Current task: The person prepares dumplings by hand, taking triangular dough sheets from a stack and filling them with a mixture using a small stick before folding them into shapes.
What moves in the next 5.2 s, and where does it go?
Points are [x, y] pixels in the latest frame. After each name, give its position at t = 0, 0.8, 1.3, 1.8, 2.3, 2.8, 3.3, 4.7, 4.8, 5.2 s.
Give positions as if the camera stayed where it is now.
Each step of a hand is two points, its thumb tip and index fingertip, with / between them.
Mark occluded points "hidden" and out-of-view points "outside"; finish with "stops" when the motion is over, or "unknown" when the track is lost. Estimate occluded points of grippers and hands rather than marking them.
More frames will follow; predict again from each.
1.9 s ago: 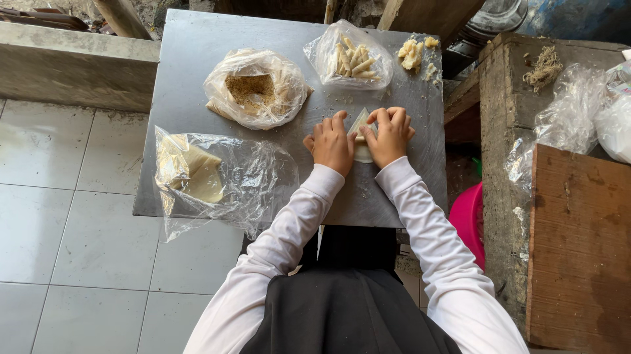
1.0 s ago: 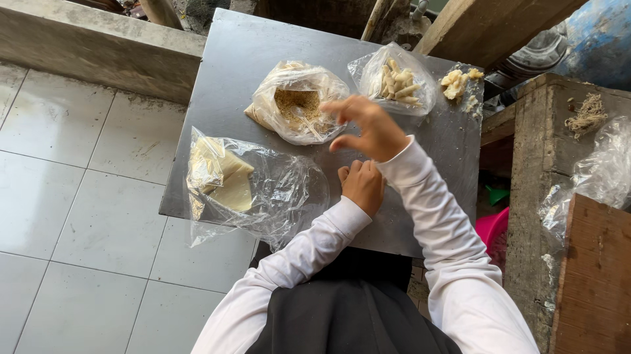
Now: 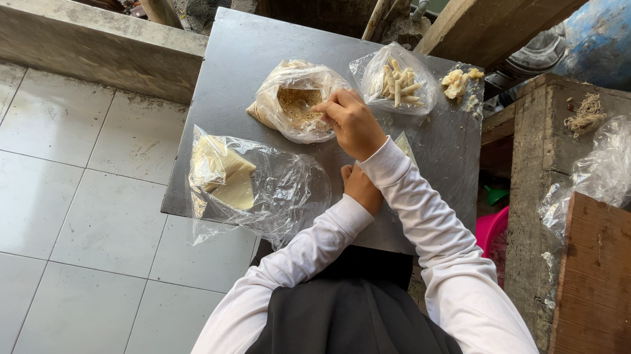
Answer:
small clear plastic spoon: [312, 114] [325, 101] [411, 120] [417, 172] [423, 181] [370, 114] [308, 118] stops
left hand: [382, 179]/[381, 177] [384, 182]/[381, 177] [385, 179]/[386, 155] [389, 175]/[391, 154] [388, 174]/[390, 151] [390, 172]/[395, 153] [400, 180]/[397, 157] [391, 171]/[401, 152] [393, 167]/[399, 148] [398, 166]/[401, 153]
right hand: [321, 116]/[313, 108] [360, 93]/[343, 95] [460, 120]/[444, 118] [452, 172]/[437, 171] [456, 188]/[447, 186] [406, 128]/[399, 124] [357, 139]/[359, 109] [400, 177]/[402, 171] [400, 169]/[401, 163] [401, 177]/[409, 169]

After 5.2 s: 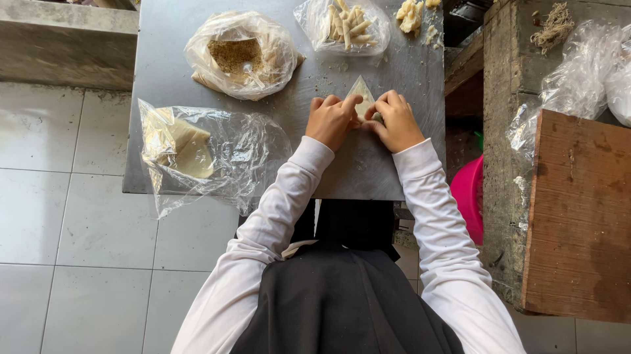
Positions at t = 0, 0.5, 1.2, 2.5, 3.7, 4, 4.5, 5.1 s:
triangular dough sheet: [361, 103] [362, 108] [362, 109] [359, 104] [354, 24] hidden hidden hidden
triangular dough sheet: hidden hidden hidden hidden [356, 108] [354, 108] [346, 113] [342, 116]
left hand: [359, 115]/[359, 101] [353, 112]/[357, 96] [354, 107]/[355, 97] [355, 116]/[345, 80] [346, 123]/[340, 96] [347, 125]/[336, 100] [344, 131]/[324, 97] [332, 121]/[322, 102]
right hand: [365, 126]/[372, 117] [363, 116]/[372, 109] [366, 110]/[369, 105] [360, 91]/[377, 87] [356, 24]/[357, 20] [360, 90]/[364, 81] [358, 108]/[362, 104] [353, 113]/[353, 106]

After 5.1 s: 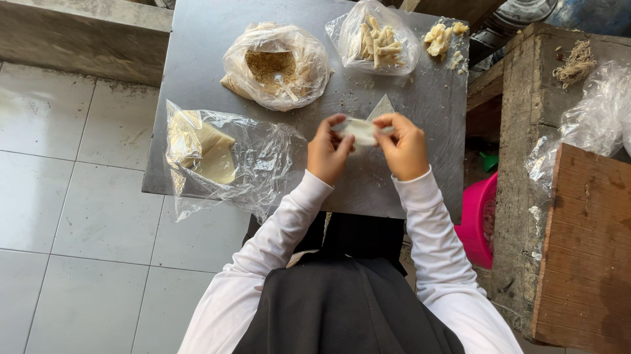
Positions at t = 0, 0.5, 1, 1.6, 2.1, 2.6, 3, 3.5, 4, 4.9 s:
small clear plastic spoon: [286, 88] [286, 88] [287, 85] [284, 68] [283, 68] [300, 66] [367, 122] [369, 151] [377, 158] [281, 80]
triangular dough sheet: [361, 132] [353, 155] stops
left hand: [352, 136]/[343, 117] [350, 157]/[342, 138] [345, 159]/[341, 138] [345, 159]/[338, 147] [344, 158]/[337, 149] [343, 157]/[340, 138] stops
right hand: [375, 131]/[376, 124] [314, 108]/[309, 82] [283, 88]/[285, 80] [288, 62]/[284, 57] [294, 57]/[287, 66] [337, 54]/[318, 60] [409, 115]/[389, 118] [399, 143]/[384, 147] [408, 157]/[398, 158] [274, 91]/[267, 64]

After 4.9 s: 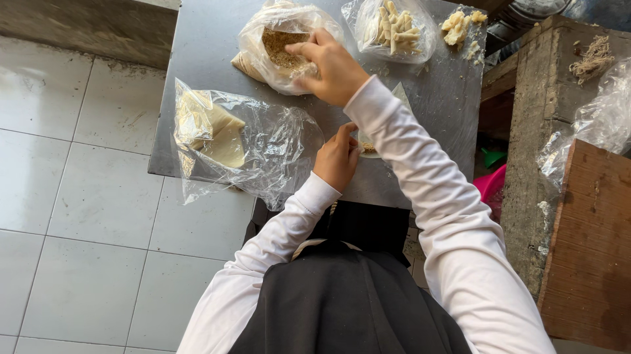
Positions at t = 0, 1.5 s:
right hand: [292, 75]/[288, 47] [375, 151]/[376, 142]

